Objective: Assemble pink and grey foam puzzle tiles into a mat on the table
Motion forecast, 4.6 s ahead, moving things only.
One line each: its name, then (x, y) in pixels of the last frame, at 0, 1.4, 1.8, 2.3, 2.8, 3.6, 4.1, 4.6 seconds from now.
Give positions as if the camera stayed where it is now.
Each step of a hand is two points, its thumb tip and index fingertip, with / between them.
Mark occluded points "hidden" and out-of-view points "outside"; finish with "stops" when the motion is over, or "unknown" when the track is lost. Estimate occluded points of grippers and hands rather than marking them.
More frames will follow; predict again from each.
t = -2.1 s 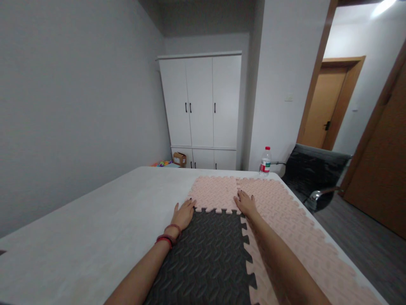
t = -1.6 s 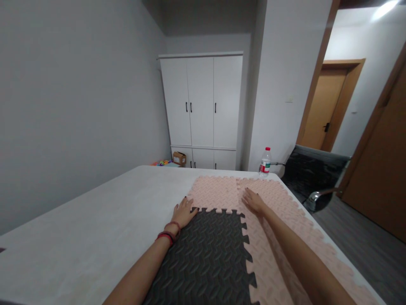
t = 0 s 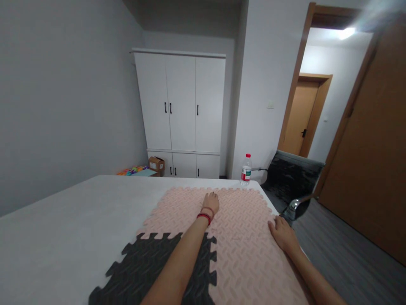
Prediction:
left hand: (221, 202)/(219, 197) (204, 239)/(201, 216) (208, 241)/(199, 224) (196, 240)/(193, 228) (152, 248)/(153, 237) (203, 269)/(204, 253) outside outside
right hand: (272, 222)/(275, 218) (272, 223)/(276, 221) (273, 225)/(277, 223) (280, 233)/(278, 229) (281, 234)/(280, 231) outside/(233, 271) outside outside

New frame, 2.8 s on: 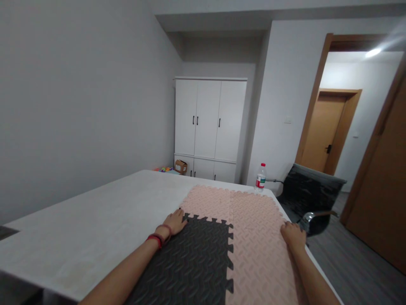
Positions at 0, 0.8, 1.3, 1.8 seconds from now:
left hand: (188, 219)/(188, 213) (224, 236)/(224, 228) outside/(221, 275) outside/(217, 291)
right hand: (286, 227)/(286, 227) (250, 254)/(246, 237) outside outside

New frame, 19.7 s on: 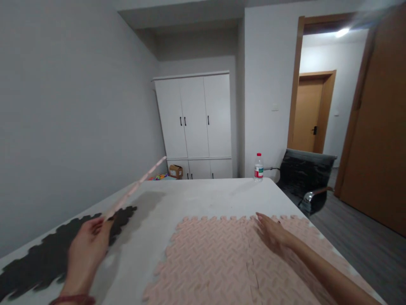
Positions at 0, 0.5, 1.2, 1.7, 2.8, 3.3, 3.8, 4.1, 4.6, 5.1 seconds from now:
dark grey foam puzzle tile: (60, 246) (60, 246) (60, 246) (60, 246) (60, 246) (60, 246) (60, 246) (125, 204) (218, 200) (217, 199)
right hand: (262, 218)/(258, 215) (300, 197)/(296, 199) (299, 213)/(302, 216) (295, 210)/(297, 208) (271, 215)/(284, 207) (273, 212)/(284, 208) (275, 214)/(283, 208) (274, 202)/(274, 201) (241, 205)/(244, 197) (241, 207)/(241, 200)

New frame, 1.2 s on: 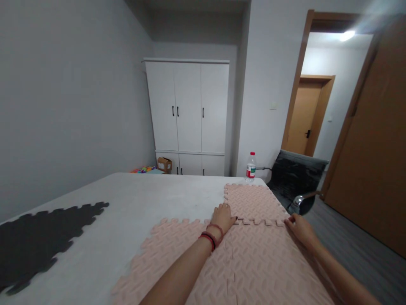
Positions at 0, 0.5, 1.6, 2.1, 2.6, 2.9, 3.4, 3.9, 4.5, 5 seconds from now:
dark grey foam puzzle tile: (46, 235) (46, 235) (46, 235) (46, 235) (46, 235) (83, 203) (202, 202) (200, 202) stops
left hand: (235, 217)/(231, 211) (239, 221)/(238, 212) (263, 239)/(256, 231) unknown
right hand: (286, 220)/(289, 223) (283, 217)/(285, 215) (257, 221)/(271, 212) (260, 219)/(271, 213) (261, 220)/(270, 214) (261, 209)/(262, 206) (226, 209)/(230, 200) (226, 212)/(226, 203) (223, 213)/(226, 205) (222, 214)/(224, 206)

